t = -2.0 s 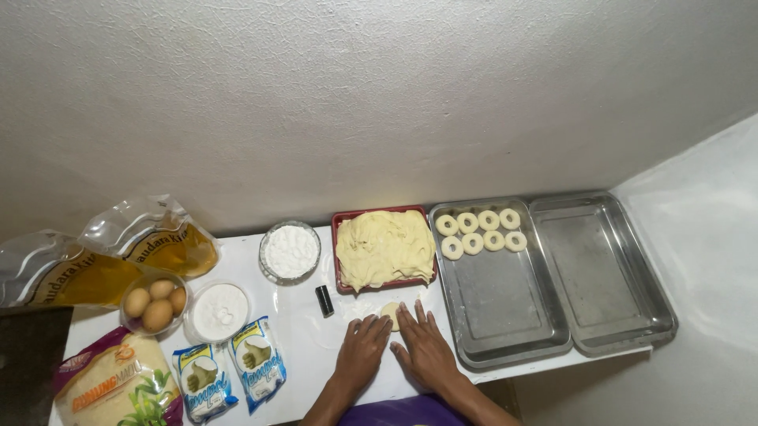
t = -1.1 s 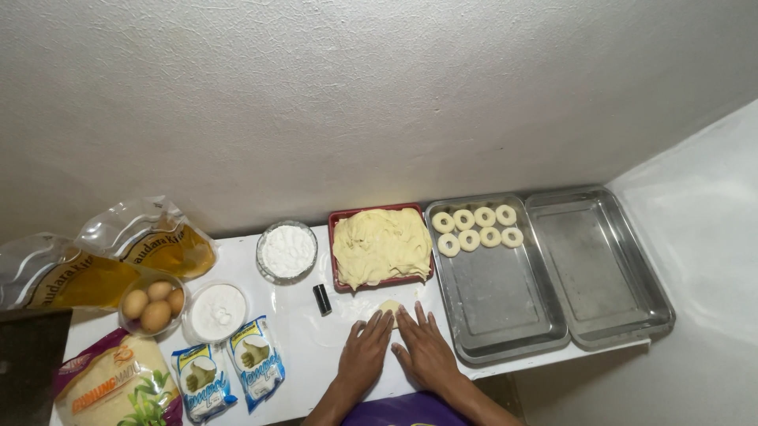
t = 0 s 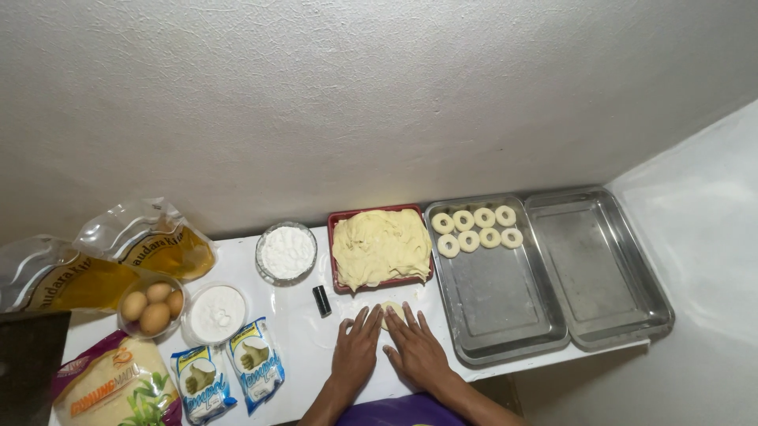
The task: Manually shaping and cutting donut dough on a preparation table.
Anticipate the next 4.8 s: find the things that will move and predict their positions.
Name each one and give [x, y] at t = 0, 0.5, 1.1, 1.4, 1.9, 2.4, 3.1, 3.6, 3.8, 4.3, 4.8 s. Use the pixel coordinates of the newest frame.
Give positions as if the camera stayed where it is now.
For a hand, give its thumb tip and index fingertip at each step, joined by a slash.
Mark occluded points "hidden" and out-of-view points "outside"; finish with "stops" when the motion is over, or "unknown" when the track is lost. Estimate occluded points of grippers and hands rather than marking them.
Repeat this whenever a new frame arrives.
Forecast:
small round dough disc: [392, 312] [394, 314] [386, 312] [390, 310] [393, 313] [399, 313] [391, 317] [387, 318] [386, 321] [408, 303] [393, 319]
left hand: [371, 341]/[378, 312] [370, 334]/[383, 305] [368, 343]/[381, 314] [369, 343]/[378, 316] [378, 344]/[391, 315] [396, 347]/[395, 312] [372, 350]/[385, 322] [370, 351]/[380, 333] [363, 347]/[369, 334] [353, 342]/[357, 333] [360, 335]/[361, 317]
right hand: [386, 347]/[389, 313] [389, 354]/[391, 320] [389, 342]/[392, 310] [387, 338]/[388, 309] [409, 311]/[407, 300] [410, 310]/[410, 301] [396, 314]/[405, 306] [389, 319]/[397, 310] [389, 322]/[395, 314] [408, 310]/[411, 298] [407, 332]/[406, 311]

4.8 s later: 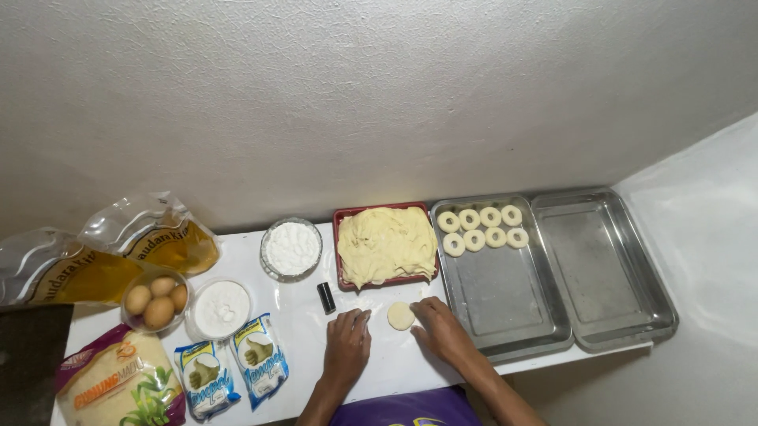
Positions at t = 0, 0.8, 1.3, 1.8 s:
small round dough disc: [400, 316] [375, 318] [396, 314] [403, 308]
left hand: [367, 332]/[368, 313] [340, 331]/[331, 308] [343, 331]/[337, 308] [381, 334]/[393, 311]
right hand: [414, 329]/[413, 308] [375, 334]/[371, 304] [395, 329]/[394, 301] [410, 325]/[410, 295]

